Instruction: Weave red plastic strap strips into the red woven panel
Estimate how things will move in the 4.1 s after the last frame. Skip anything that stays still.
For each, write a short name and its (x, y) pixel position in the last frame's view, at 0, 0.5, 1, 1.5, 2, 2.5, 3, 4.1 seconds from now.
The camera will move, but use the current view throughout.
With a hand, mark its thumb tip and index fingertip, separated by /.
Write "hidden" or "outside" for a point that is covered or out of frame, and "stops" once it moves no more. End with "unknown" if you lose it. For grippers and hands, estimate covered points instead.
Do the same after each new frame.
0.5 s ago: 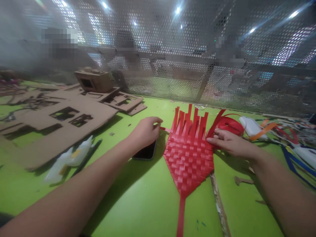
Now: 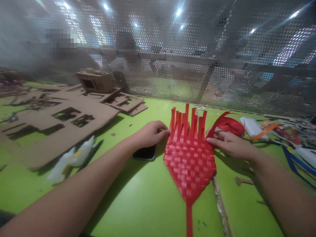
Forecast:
red woven strap panel: (190, 158) (190, 165) (190, 174) (190, 171) (194, 168) stops
long red plastic strap strip: (198, 141) (195, 143) (208, 143) (164, 144) (154, 141) (152, 141) (152, 141) (151, 144)
left hand: (171, 131)/(168, 134) (171, 139)/(166, 142) (170, 146)/(161, 149) (168, 130)/(164, 135) (195, 172)/(185, 146) (198, 165)/(182, 148) (198, 163)/(181, 150) (199, 162)/(182, 148)

